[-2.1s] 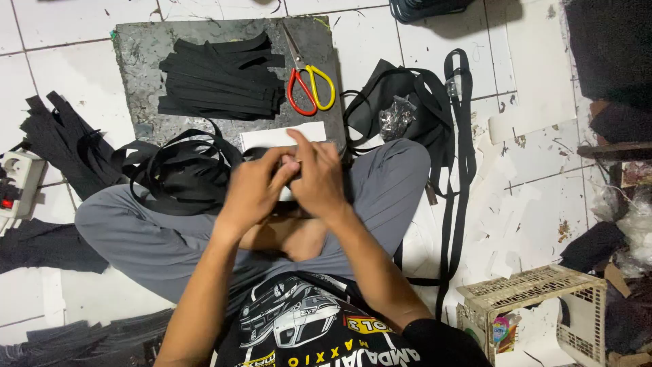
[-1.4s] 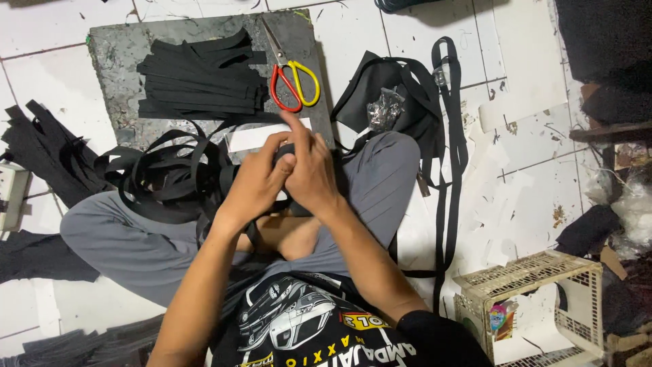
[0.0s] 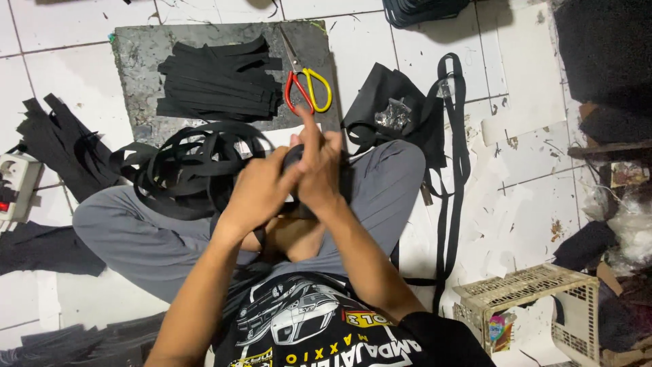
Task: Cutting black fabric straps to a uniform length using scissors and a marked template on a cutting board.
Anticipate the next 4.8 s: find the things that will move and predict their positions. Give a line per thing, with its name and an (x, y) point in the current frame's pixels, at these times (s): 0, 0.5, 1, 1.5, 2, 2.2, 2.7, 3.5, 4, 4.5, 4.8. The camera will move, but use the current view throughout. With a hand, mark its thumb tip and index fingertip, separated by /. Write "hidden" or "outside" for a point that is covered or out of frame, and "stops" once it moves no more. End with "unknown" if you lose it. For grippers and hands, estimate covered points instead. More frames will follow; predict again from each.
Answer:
tangled bundle of black strap: (199, 171) (236, 177) (214, 158) (185, 153) (179, 160) (180, 155) (213, 154) (198, 165) (174, 161) (214, 157) (221, 160)
left hand: (302, 170)/(293, 163) (231, 138)/(227, 113) (153, 142)/(154, 152) (237, 147)/(236, 156) (268, 145)/(266, 123) (245, 136)/(238, 164) (200, 143)/(198, 176) (60, 179)/(93, 144) (270, 187)/(243, 119) (151, 144)/(165, 144) (185, 155)/(195, 149)
right hand: (295, 135)/(299, 106) (344, 121)/(352, 100) (385, 121)/(392, 104) (279, 141)/(270, 104) (269, 138)/(263, 104) (276, 139)/(275, 107) (361, 117)/(360, 103) (306, 114)/(305, 91) (260, 136)/(252, 107) (344, 153)/(339, 139) (340, 144)/(338, 136)

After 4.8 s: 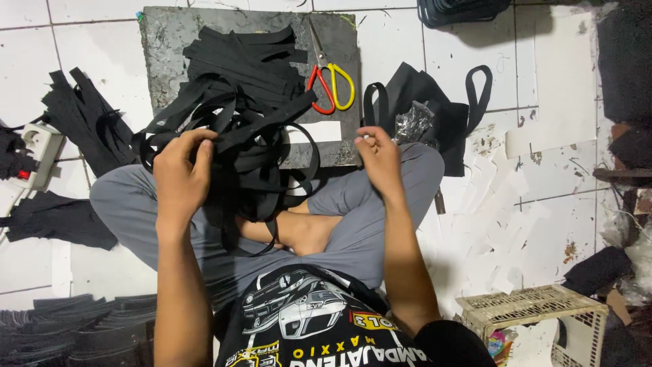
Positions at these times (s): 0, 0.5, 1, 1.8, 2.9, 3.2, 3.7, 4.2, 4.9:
tangled bundle of black strap: (239, 151) (246, 146) (247, 163) (259, 179) (265, 189) (269, 195) (277, 199) (271, 195) (271, 195)
long black fabric strap: (476, 102) (476, 102) (476, 102) (476, 102) (476, 102) (378, 110) (418, 111) (344, 154) (369, 160)
left hand: (205, 144)/(215, 138) (262, 175)/(251, 159) (250, 181)/(230, 163) (274, 199)/(276, 185) (249, 173)/(224, 148) (251, 173)/(240, 152) (277, 167)/(282, 158) (307, 158)/(309, 167) (107, 142)/(114, 151)
right hand: (358, 143)/(357, 135) (287, 170)/(297, 144) (276, 177)/(284, 151) (272, 197)/(288, 158) (332, 161)/(331, 158) (365, 136)/(379, 127) (430, 110)/(434, 113) (400, 132)/(405, 120) (580, 139)/(587, 132)

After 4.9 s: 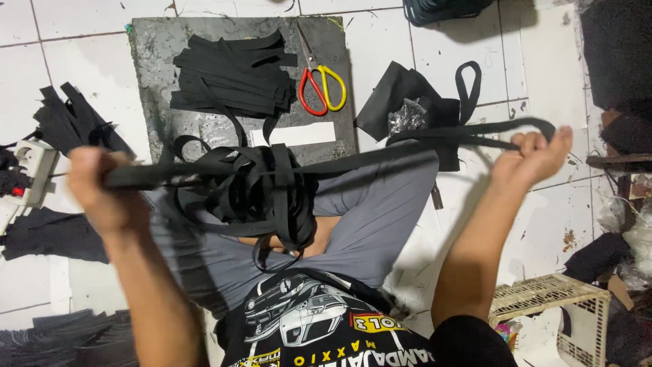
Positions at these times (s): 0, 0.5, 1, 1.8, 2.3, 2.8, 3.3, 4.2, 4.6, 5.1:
tangled bundle of black strap: (253, 192) (253, 192) (253, 192) (253, 192) (253, 192) (253, 192) (267, 202) (287, 206) (270, 206) (285, 208)
long black fabric strap: (357, 161) (361, 148) (333, 155) (332, 151) (342, 154) (364, 144) (388, 158) (378, 154) (376, 149) (351, 155)
left hand: (93, 154)/(101, 163) (300, 155)/(309, 150) (238, 167)/(236, 184) (214, 155)/(231, 147) (223, 159)/(221, 164) (250, 153)/(239, 157) (293, 219)/(284, 230) (279, 182)/(280, 185) (283, 215)/(276, 215) (272, 196)/(278, 195)
right hand: (567, 130)/(573, 122) (299, 184)/(301, 142) (406, 151)/(405, 165) (414, 146)/(413, 134) (432, 131)/(436, 121) (480, 113)/(476, 110) (457, 118)/(456, 112) (414, 124)/(410, 118) (409, 129)/(403, 124) (374, 132)/(369, 127)

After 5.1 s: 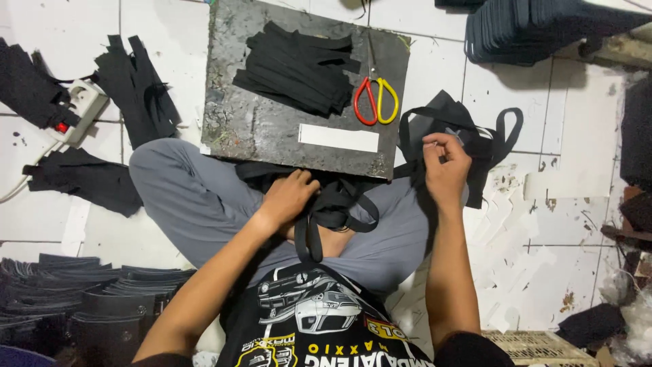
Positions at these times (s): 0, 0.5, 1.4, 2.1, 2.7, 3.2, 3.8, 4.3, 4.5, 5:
tangled bundle of black strap: (326, 201) (318, 189) (317, 203) (315, 195) (324, 197) (328, 197) (334, 199) stops
long black fabric strap: (410, 163) (419, 143) (419, 143) (353, 149) (359, 144) (359, 144) (356, 147) (361, 151) (361, 140) (389, 157)
left hand: (309, 188)/(314, 187) (298, 173)/(293, 169) (310, 195)/(305, 193) (262, 130)/(261, 131) (320, 209)/(302, 181) (319, 189)/(316, 178) (334, 166)/(342, 153) (336, 138)/(326, 142) (295, 122)/(289, 125) (366, 150)/(366, 154)
right hand: (428, 147)/(424, 141) (290, 228)/(284, 207) (337, 193)/(331, 172) (389, 146)/(400, 150) (382, 144)/(393, 148) (381, 146)/(390, 151) (368, 145)/(374, 151) (380, 149)/(389, 154) (413, 147)/(424, 154) (395, 146)/(400, 157)

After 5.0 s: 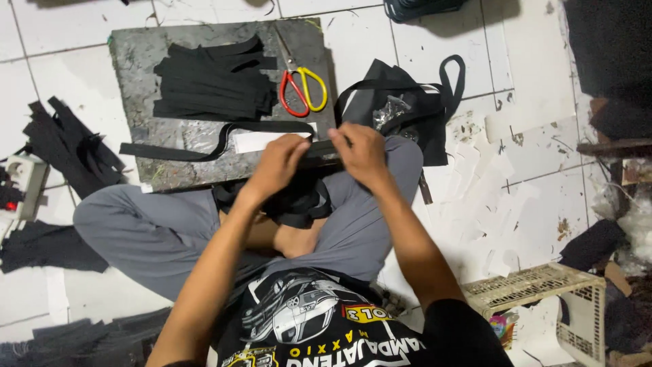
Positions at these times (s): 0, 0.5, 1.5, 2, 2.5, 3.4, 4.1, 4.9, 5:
long black fabric strap: (319, 148) (322, 138) (275, 143) (350, 122) (346, 118) (345, 128) (371, 119) (401, 113) (404, 110)
left hand: (306, 145)/(308, 149) (284, 134)/(285, 124) (328, 137)/(329, 142) (329, 131)/(338, 112) (263, 120)/(253, 125) (294, 113)/(295, 95) (329, 117)/(321, 128) (384, 113)/(371, 121) (374, 113)/(363, 122)
right hand: (331, 134)/(341, 144) (364, 128)/(372, 145) (336, 126)/(348, 144) (372, 111)/(381, 131) (434, 95)/(440, 119) (401, 113)/(410, 131) (434, 102)/(442, 116) (409, 102)/(409, 113) (445, 93)/(447, 105)

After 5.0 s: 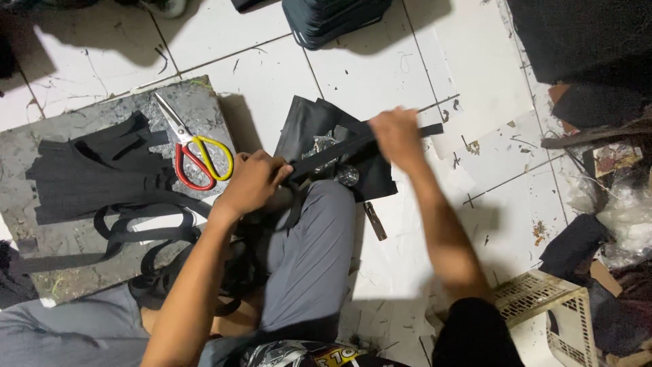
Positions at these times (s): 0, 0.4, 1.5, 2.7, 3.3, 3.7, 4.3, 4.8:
long black fabric strap: (321, 158) (341, 141) (335, 149) (345, 159) (334, 159) (292, 177) (246, 193) (216, 205)
left hand: (289, 168)/(283, 176) (272, 171)/(278, 173) (252, 173)/(244, 182) (289, 171)/(286, 183) (268, 170)/(265, 181) (257, 184)/(254, 190) (203, 206)/(198, 208) (155, 229)/(141, 213)
right hand: (371, 122)/(378, 133) (409, 95)/(415, 110) (432, 109)/(437, 114) (299, 174)/(290, 169) (393, 124)/(402, 119) (319, 163)/(320, 164) (263, 191)/(262, 177) (225, 202)/(229, 199)

